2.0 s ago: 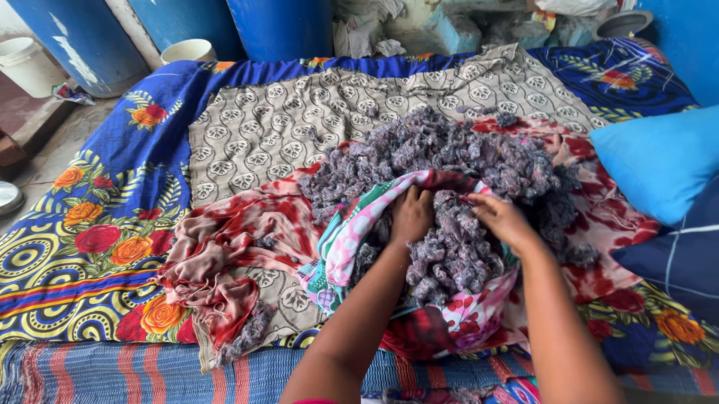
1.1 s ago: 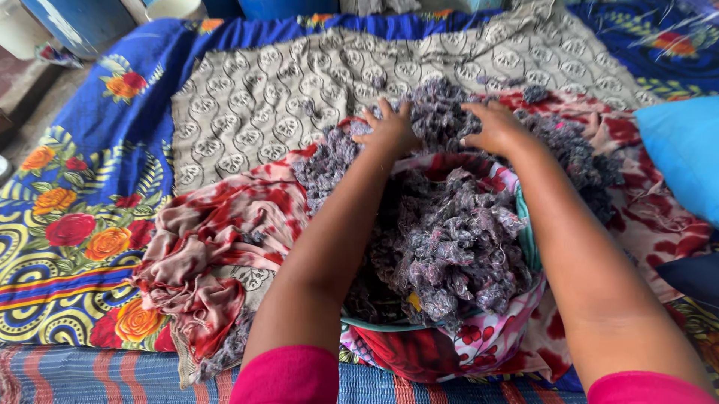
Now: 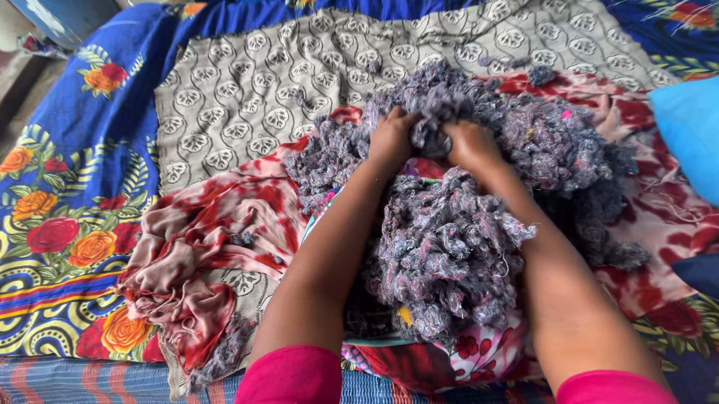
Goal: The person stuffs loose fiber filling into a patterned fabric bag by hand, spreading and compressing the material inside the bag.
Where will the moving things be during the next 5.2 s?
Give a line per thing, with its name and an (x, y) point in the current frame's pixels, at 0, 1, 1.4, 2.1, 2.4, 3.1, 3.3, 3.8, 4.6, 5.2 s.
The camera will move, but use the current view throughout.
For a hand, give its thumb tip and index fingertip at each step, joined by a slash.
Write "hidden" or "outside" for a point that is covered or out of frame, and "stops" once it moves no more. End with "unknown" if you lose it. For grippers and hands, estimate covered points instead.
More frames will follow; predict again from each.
clump of gray-purple fiber filling: (433, 107) (473, 163) (454, 198) (445, 208) (438, 203) (434, 203) (439, 210) (469, 235) (477, 241) (478, 235)
left hand: (410, 142)/(421, 116) (415, 194)/(424, 161) (427, 217)/(436, 187) (407, 216)/(400, 194) (376, 208)/(367, 180) (388, 205)/(388, 176) (399, 223)/(402, 182) (439, 233)/(434, 191) (432, 246)/(420, 194) (439, 264)/(428, 194)
right hand: (458, 146)/(446, 132) (505, 181)/(528, 129) (479, 231)/(481, 190) (461, 231)/(467, 198) (460, 240)/(464, 204) (470, 239)/(470, 200) (463, 238)/(470, 202) (472, 247)/(493, 212) (488, 239)/(507, 213) (491, 235)/(498, 195)

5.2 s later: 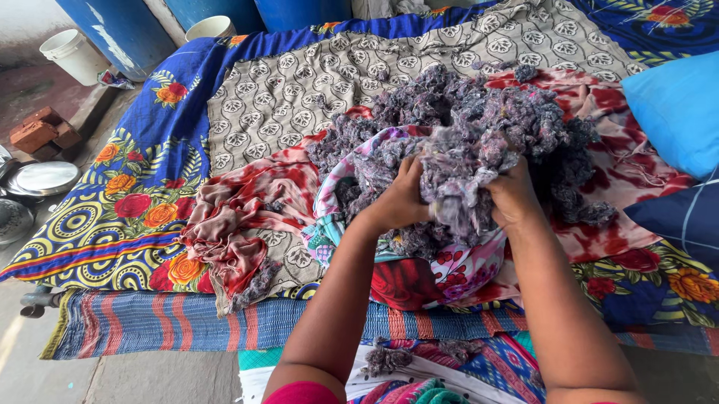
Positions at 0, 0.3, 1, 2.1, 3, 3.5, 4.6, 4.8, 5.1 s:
clump of gray-purple fiber filling: (458, 174) (453, 172) (456, 175) (464, 178) (473, 185) (445, 185) (441, 187) (437, 178) (453, 176)
left hand: (434, 213)/(422, 153) (432, 198)/(427, 164) (437, 204)/(434, 182) (430, 218)/(430, 169) (429, 219)/(443, 185) (431, 222)/(434, 177) (400, 140)/(395, 129) (396, 128)/(398, 122) (447, 194)/(442, 156)
right hand: (471, 177)/(477, 146) (468, 176)/(471, 153) (467, 176)/(475, 147) (482, 164)/(490, 140) (505, 169)/(507, 142) (431, 197)/(435, 158) (459, 186)/(458, 167) (457, 186)/(456, 167) (456, 179)/(462, 152)

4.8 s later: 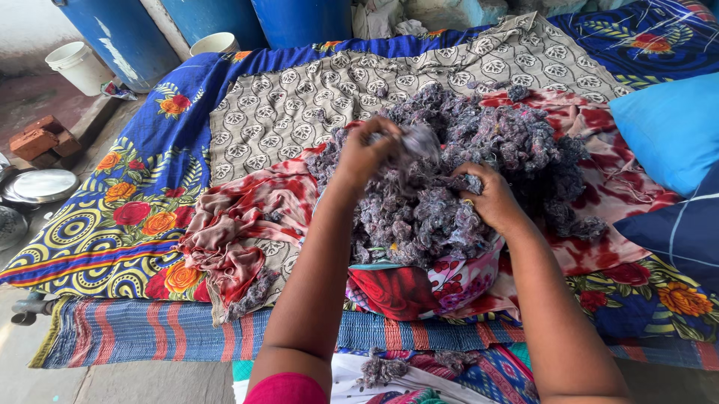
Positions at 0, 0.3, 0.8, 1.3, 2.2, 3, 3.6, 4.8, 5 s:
floral patterned fabric bag: (410, 256) (410, 256) (410, 256) (410, 256) (410, 256) (411, 256) (412, 237) (411, 225) (406, 222)
clump of gray-purple fiber filling: (436, 189) (452, 187) (432, 181) (455, 182) (450, 185) (424, 202) (425, 203) (411, 192) hidden
left hand: (397, 140)/(398, 134) (445, 204)/(440, 167) (389, 172)/(388, 157) (448, 214)/(443, 177) (441, 228)/(433, 199) (368, 155)/(359, 145) (401, 98)/(399, 97) (350, 82)/(350, 79) (342, 80)/(345, 81)
right hand: (456, 197)/(454, 178) (455, 190)/(460, 164) (463, 185)/(462, 165) (470, 182)/(471, 165) (437, 194)/(442, 173) (438, 208)/(435, 174) (452, 185)/(456, 156) (365, 222)/(360, 194) (384, 201)/(383, 179)

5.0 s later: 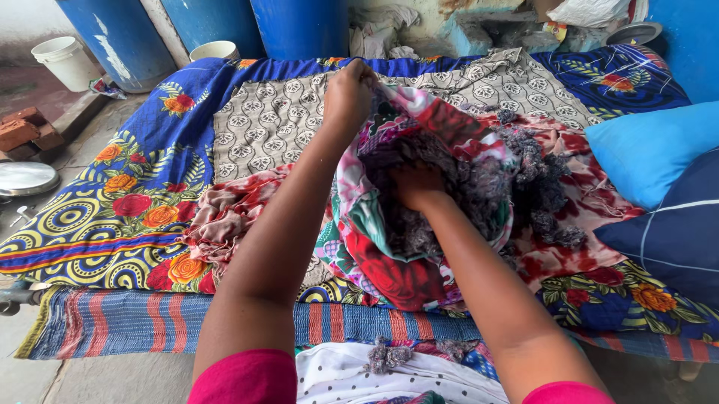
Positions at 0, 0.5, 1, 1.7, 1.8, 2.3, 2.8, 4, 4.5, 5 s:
floral patterned fabric bag: (418, 208) (421, 215) (399, 225) (404, 226) (406, 225) (404, 225) (402, 225) (405, 227) (400, 223) (406, 225)
clump of gray-purple fiber filling: (511, 163) (511, 163) (511, 163) (511, 163) (511, 163) (511, 163) (511, 163) (503, 136) (536, 139) (485, 134)
left hand: (365, 78)/(366, 79) (377, 140)/(364, 113) (396, 201)/(390, 184) (428, 180)/(427, 155) (439, 180)/(441, 152) (421, 182)/(413, 164) (419, 180)/(412, 163) (427, 184)/(421, 167) (423, 179)/(417, 163) (401, 143)/(403, 133)
right hand: (391, 193)/(390, 174) (480, 169)/(485, 149) (428, 196)/(425, 177) (422, 208)/(412, 202) (420, 207)/(413, 202) (429, 217)/(419, 207) (475, 169)/(476, 140) (509, 163)/(524, 143) (539, 157)/(565, 132) (502, 166)/(517, 144)

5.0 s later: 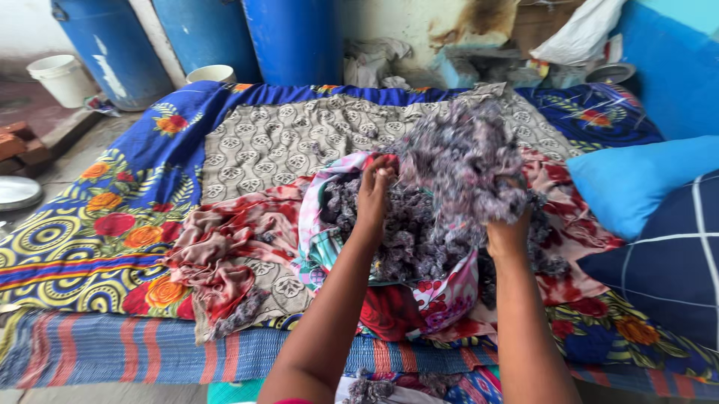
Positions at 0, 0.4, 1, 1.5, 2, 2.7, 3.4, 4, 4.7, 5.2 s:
clump of gray-purple fiber filling: (463, 166) (434, 197) (446, 197) (431, 193) (430, 200) (418, 198) (432, 204) (422, 207) (423, 216) (402, 213)
left hand: (384, 171)/(387, 162) (380, 197)/(368, 177) (371, 210)/(369, 191) (369, 221)/(368, 199) (374, 214)/(363, 193) (365, 207)/(353, 182) (358, 200)/(348, 186) (347, 194)/(340, 192) (329, 191)/(329, 193) (390, 208)/(384, 203)
right hand: (481, 196)/(495, 176) (465, 217)/(468, 201) (470, 206)/(477, 189) (439, 219)/(448, 195) (439, 224)/(448, 198) (430, 230)/(436, 205) (450, 225)/(457, 207) (442, 234)/(446, 210) (440, 234)/(443, 213) (415, 243)/(410, 197)

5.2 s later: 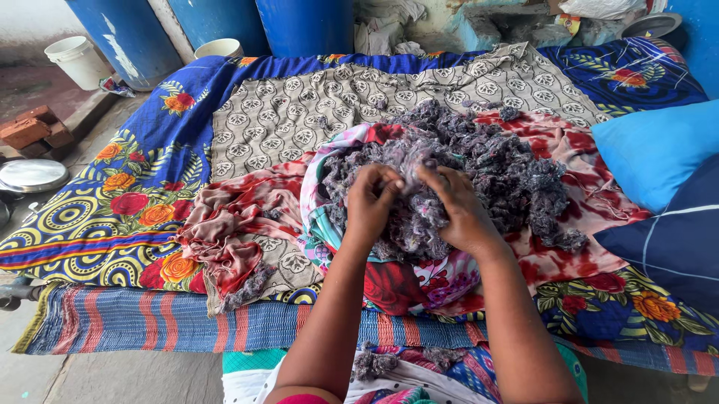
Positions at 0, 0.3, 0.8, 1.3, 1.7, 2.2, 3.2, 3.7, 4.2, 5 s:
clump of gray-purple fiber filling: (413, 189) (411, 186) (410, 187) (413, 192) (415, 189) (412, 193) (411, 194) (413, 200) (415, 202) (408, 211)
left hand: (401, 184)/(394, 178) (363, 168)/(357, 167) (373, 177)/(374, 173) (392, 189)/(381, 171) (375, 173)/(368, 161) (360, 172)/(358, 171) (394, 166)/(371, 143) (347, 163)/(341, 156) (384, 196)/(391, 190) (385, 195)/(399, 189)
right hand: (427, 219)/(420, 172) (429, 210)/(429, 186) (427, 210)/(421, 187) (427, 216)/(429, 191) (428, 217)/(431, 191) (434, 214)/(436, 189) (420, 222)/(422, 202) (443, 218)/(441, 198) (442, 212)/(434, 167) (440, 220)/(428, 209)

